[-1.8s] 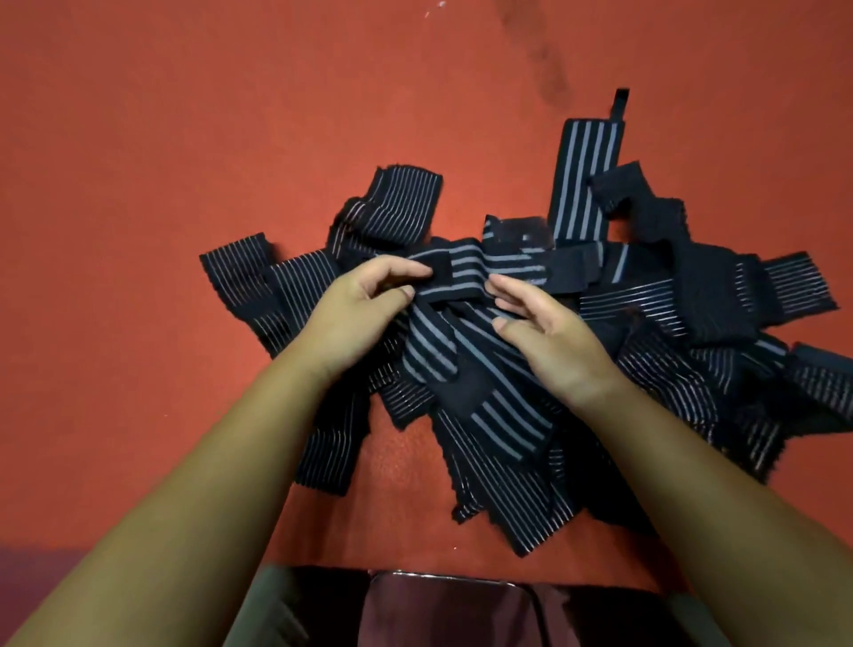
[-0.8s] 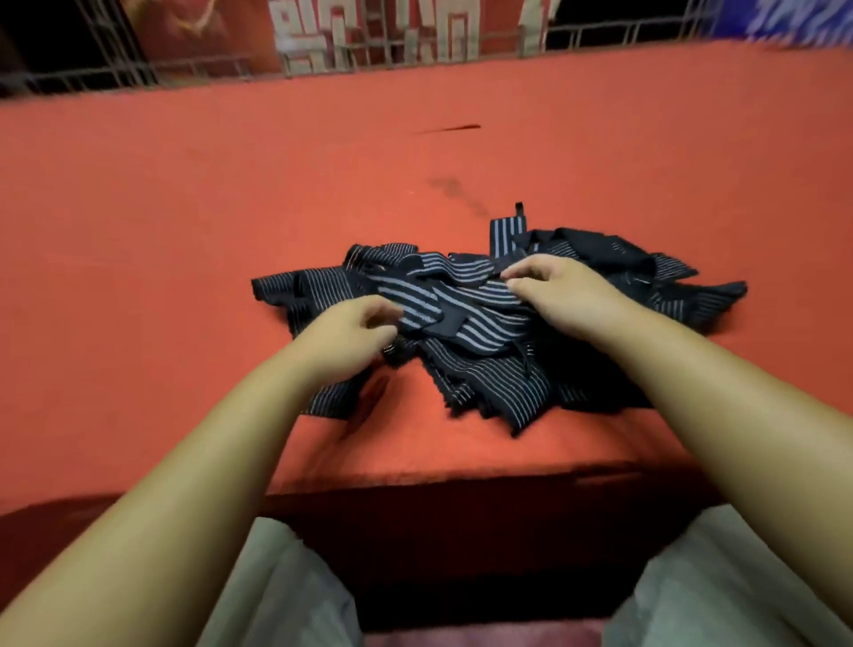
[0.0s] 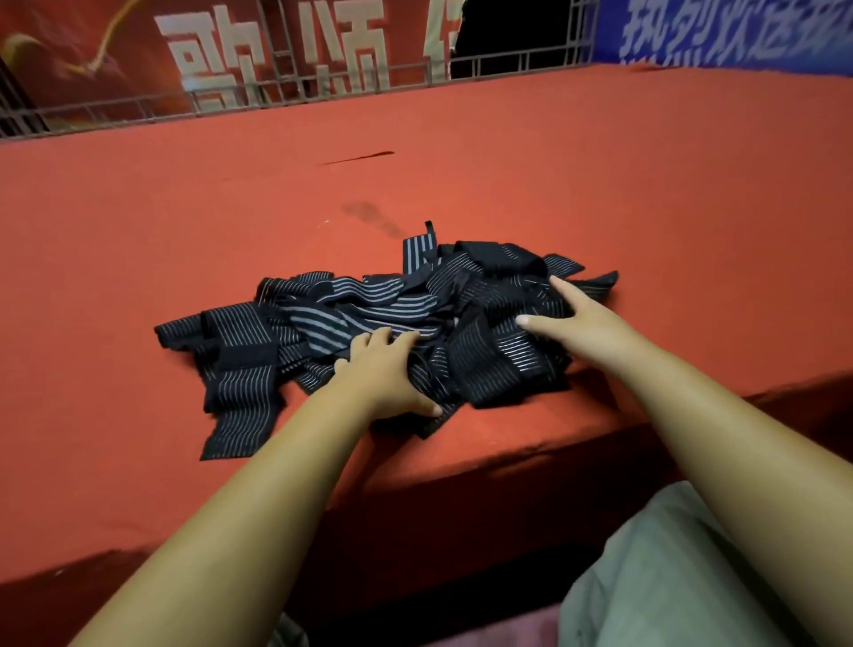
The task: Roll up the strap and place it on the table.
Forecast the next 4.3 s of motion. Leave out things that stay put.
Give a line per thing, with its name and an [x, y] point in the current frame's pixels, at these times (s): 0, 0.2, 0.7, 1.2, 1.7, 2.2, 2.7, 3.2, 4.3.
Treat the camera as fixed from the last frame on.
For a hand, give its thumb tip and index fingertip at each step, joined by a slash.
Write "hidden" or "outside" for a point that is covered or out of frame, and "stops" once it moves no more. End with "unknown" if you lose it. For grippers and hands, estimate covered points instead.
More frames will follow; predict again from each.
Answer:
pile of black striped straps: [386, 327] [389, 339] [368, 301] [263, 302] [230, 361] [263, 376] [223, 368] stops
small bunch of black striped straps: [507, 261] [507, 261] [507, 261] [507, 261] [507, 261] [507, 261] [493, 306] [480, 305] [400, 256]
left hand: [440, 415]/[419, 332] [410, 385]/[417, 358] [308, 300]/[315, 296] [145, 270]/[159, 271] [142, 364]/[123, 373] [246, 311]/[245, 295] [438, 309]/[429, 303] [451, 322]/[436, 305] [379, 256]/[380, 235]
right hand: [512, 324]/[543, 283] [481, 346]/[504, 311] [411, 277]/[414, 266] [276, 229]/[278, 217] [224, 302]/[247, 303] [391, 281]/[382, 289] [562, 268]/[566, 290] [509, 269]/[513, 286] [426, 233]/[431, 231]

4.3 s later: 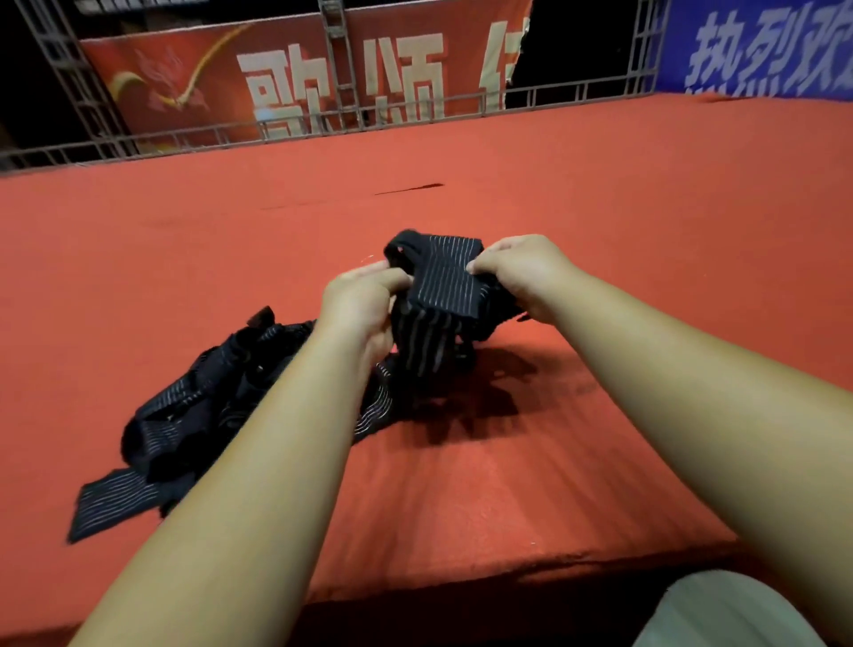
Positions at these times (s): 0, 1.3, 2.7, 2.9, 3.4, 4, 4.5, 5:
small bunch of black striped straps: [440, 293] [367, 377] hidden hidden hidden hidden hidden hidden
black strap with thin white stripes: hidden [418, 351] [463, 263] [471, 283] [471, 417] [433, 412] [508, 431] [499, 433]
left hand: [416, 298]/[419, 275] [350, 391]/[346, 365] [396, 381]/[382, 335] [427, 352]/[414, 253] [417, 259]/[420, 241] [391, 296]/[398, 338] [466, 484]/[455, 444] [432, 487]/[441, 462]
right hand: [470, 275]/[476, 273] [438, 360]/[424, 358] [510, 218]/[498, 204] [493, 232]/[484, 220] [479, 221]/[472, 232] [455, 299]/[450, 316] [541, 414]/[533, 425] [521, 433]/[538, 445]

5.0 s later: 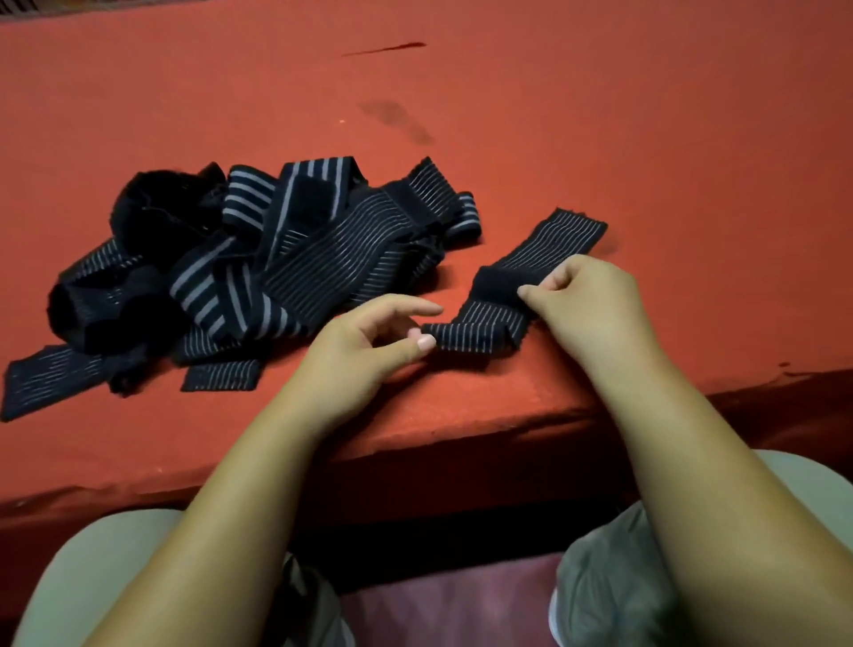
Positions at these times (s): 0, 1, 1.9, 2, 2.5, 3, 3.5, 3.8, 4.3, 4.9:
black strap with thin white stripes: [504, 287] [463, 292] [468, 345] [466, 342] [454, 355] [468, 355] [500, 354] [521, 330] [511, 329] [512, 330]
black strap with thin white stripes: [349, 251] [349, 251] [349, 251] [365, 236] [356, 244] [374, 298] [447, 336] [463, 376] stops
left hand: [428, 345]/[438, 318] [424, 357]/[405, 388] [363, 318]/[365, 326] [325, 289]/[331, 277] [301, 272]/[290, 264] [359, 280]/[372, 262] [466, 349]/[480, 339] [401, 290]/[405, 246] [402, 280]/[397, 233] [388, 288]/[433, 256]
right hand: [527, 291]/[546, 301] [492, 220]/[467, 237] [490, 239]/[473, 253] [483, 237]/[469, 257] [449, 240]/[436, 254] [483, 238]/[471, 242] [529, 253]/[513, 258] [556, 249]/[550, 252] [516, 261]/[514, 281] [531, 269]/[550, 282]

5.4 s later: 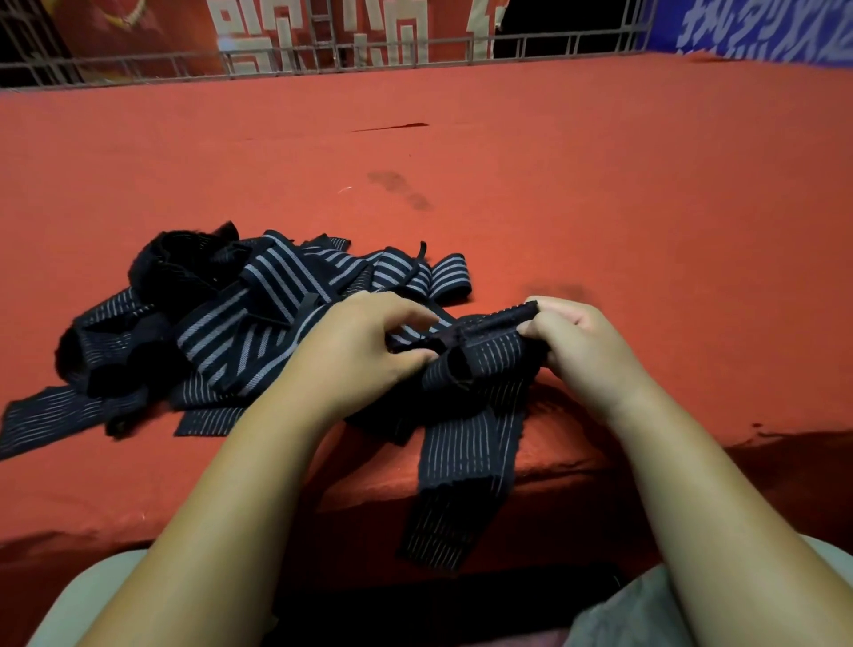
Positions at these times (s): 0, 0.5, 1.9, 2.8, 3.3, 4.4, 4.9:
black strap with thin white stripes: [504, 387] [511, 382] [583, 522] [342, 442] [358, 453] [367, 369] [401, 439]
black strap with thin white stripes: [456, 427] [448, 409] [327, 213] hidden hidden hidden hidden
left hand: [429, 351]/[441, 326] [350, 286]/[350, 293] [253, 16]/[285, 77] [185, 100]/[258, 143] [182, 151]/[300, 191] [228, 121]/[310, 143] [325, 245]/[339, 244]
right hand: [521, 328]/[541, 342] [536, 313]/[548, 331] [606, 327]/[568, 382] [401, 204]/[366, 258] [403, 244]/[380, 296] [398, 299]/[414, 342] [415, 286]/[434, 338]

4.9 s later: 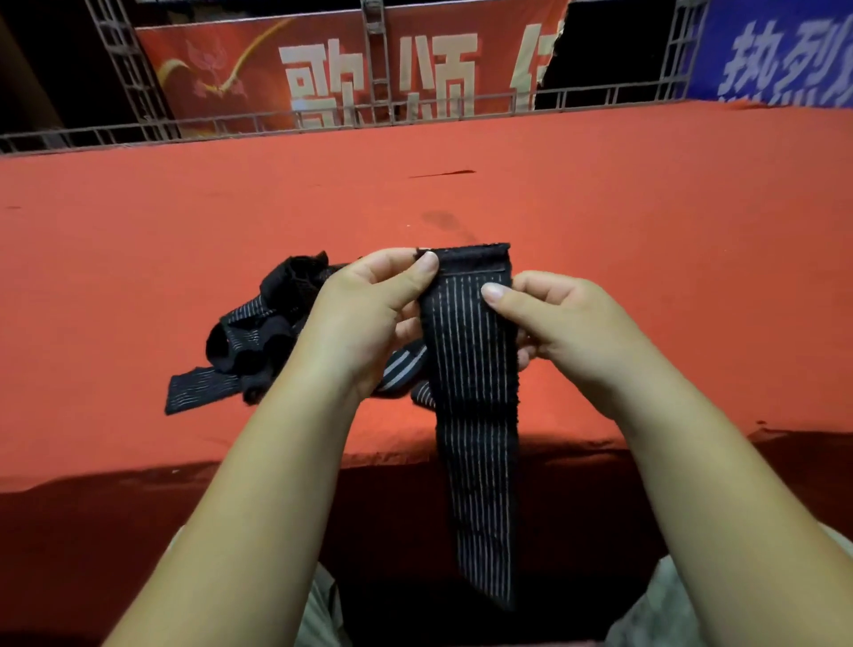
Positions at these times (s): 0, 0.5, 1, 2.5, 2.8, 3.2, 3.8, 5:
black strap with thin white stripes: [473, 394] [468, 387] [464, 386] [468, 383] [465, 384] [467, 382] stops
left hand: [430, 265]/[436, 265] [441, 295]/[450, 295] [435, 316]/[436, 306] [449, 323]/[445, 309] [441, 322]/[444, 308] [448, 314]/[446, 308] [445, 324]/[444, 308] [450, 321]/[449, 300]
right hand: [488, 291]/[498, 327] [480, 311]/[479, 316] [481, 311]/[465, 309] [481, 321]/[475, 307] [478, 314]/[472, 304] [482, 318]/[476, 305] [481, 324]/[474, 308] [487, 318]/[482, 297]

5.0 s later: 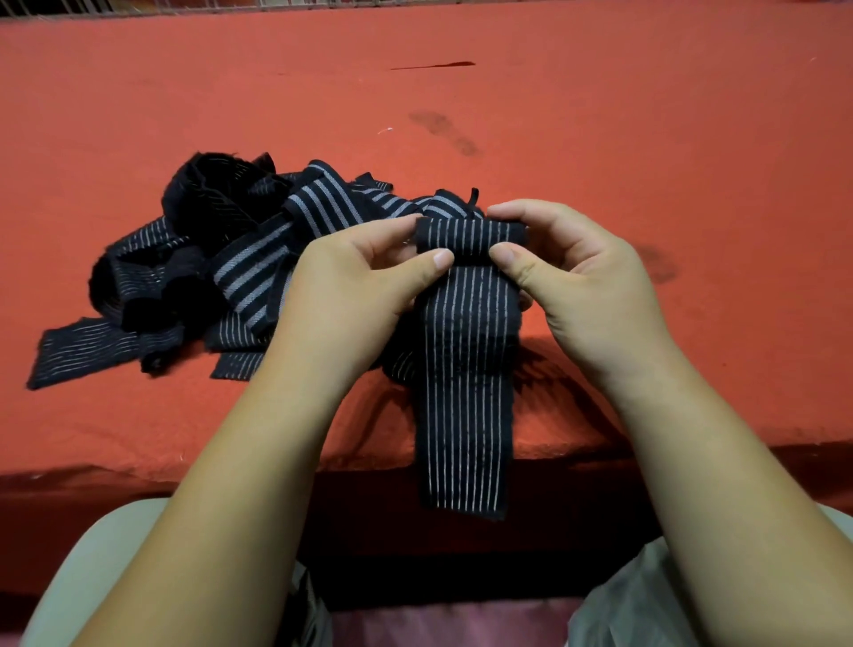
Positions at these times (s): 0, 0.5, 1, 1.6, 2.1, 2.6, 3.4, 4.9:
black strap with thin white stripes: [467, 344] [484, 331] [533, 332] [501, 350] [392, 364] [390, 354] [392, 350] [418, 339]
left hand: [443, 259]/[443, 226] [415, 299]/[464, 272] [439, 306]/[453, 248] [407, 177]/[481, 234] [347, 266]/[382, 259] [347, 260]/[398, 296] [368, 277]/[371, 217] [367, 266]/[383, 233]
right hand: [501, 256]/[495, 222] [534, 239]/[528, 208] [593, 257]/[585, 224] [559, 265]/[550, 218] [446, 276]/[435, 225] [440, 264]/[440, 218] [446, 288]/[440, 240] [462, 261]/[459, 217]

